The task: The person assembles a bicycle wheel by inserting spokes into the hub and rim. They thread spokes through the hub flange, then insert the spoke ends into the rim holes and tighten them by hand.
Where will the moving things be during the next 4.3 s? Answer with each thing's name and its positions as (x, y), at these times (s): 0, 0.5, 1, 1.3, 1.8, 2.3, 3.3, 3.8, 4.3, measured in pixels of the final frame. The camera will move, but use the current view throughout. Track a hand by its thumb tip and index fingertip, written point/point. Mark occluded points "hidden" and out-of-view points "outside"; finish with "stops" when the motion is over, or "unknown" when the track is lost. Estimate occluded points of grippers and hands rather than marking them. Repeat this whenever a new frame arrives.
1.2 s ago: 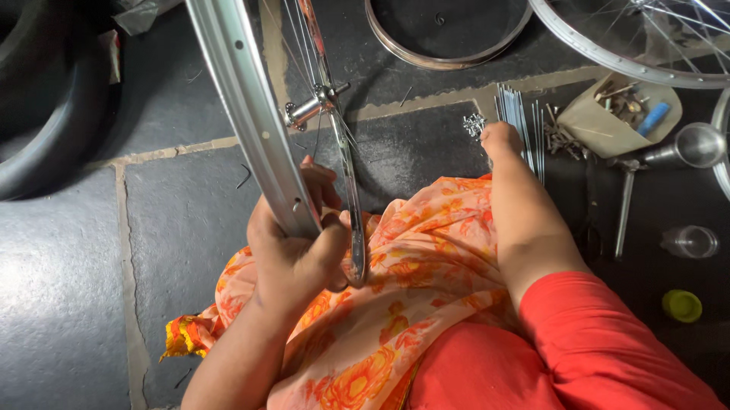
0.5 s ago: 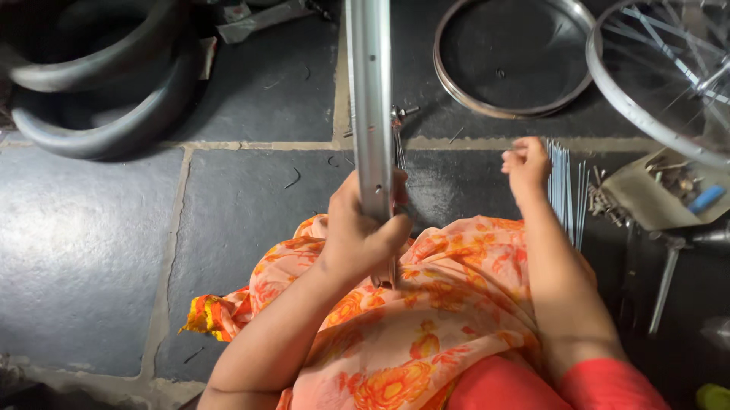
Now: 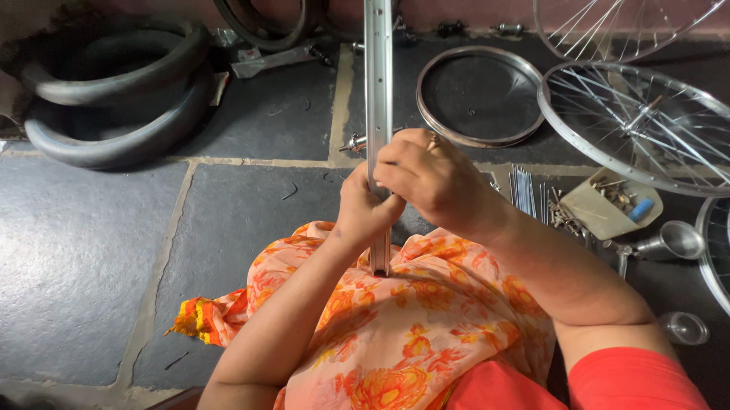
partly laced silver bicycle wheel: (379, 125) (384, 121) (388, 123) (393, 125) (394, 127) (392, 126) (375, 131) (370, 141) (374, 121)
left hand: (401, 188)/(394, 173) (406, 186)/(399, 169) (412, 198)/(401, 178) (415, 200)/(404, 182) (413, 204)/(401, 187) (410, 207)/(400, 189) (400, 203)/(388, 189) (378, 217)/(382, 198) (378, 155)/(388, 130)
right hand: (392, 180)/(383, 172) (387, 182)/(380, 174) (385, 187)/(392, 183) (404, 192)/(407, 184) (393, 191)/(404, 191) (394, 202)/(398, 198) (380, 198)/(389, 195) (380, 164)/(396, 170) (396, 149)/(398, 153)

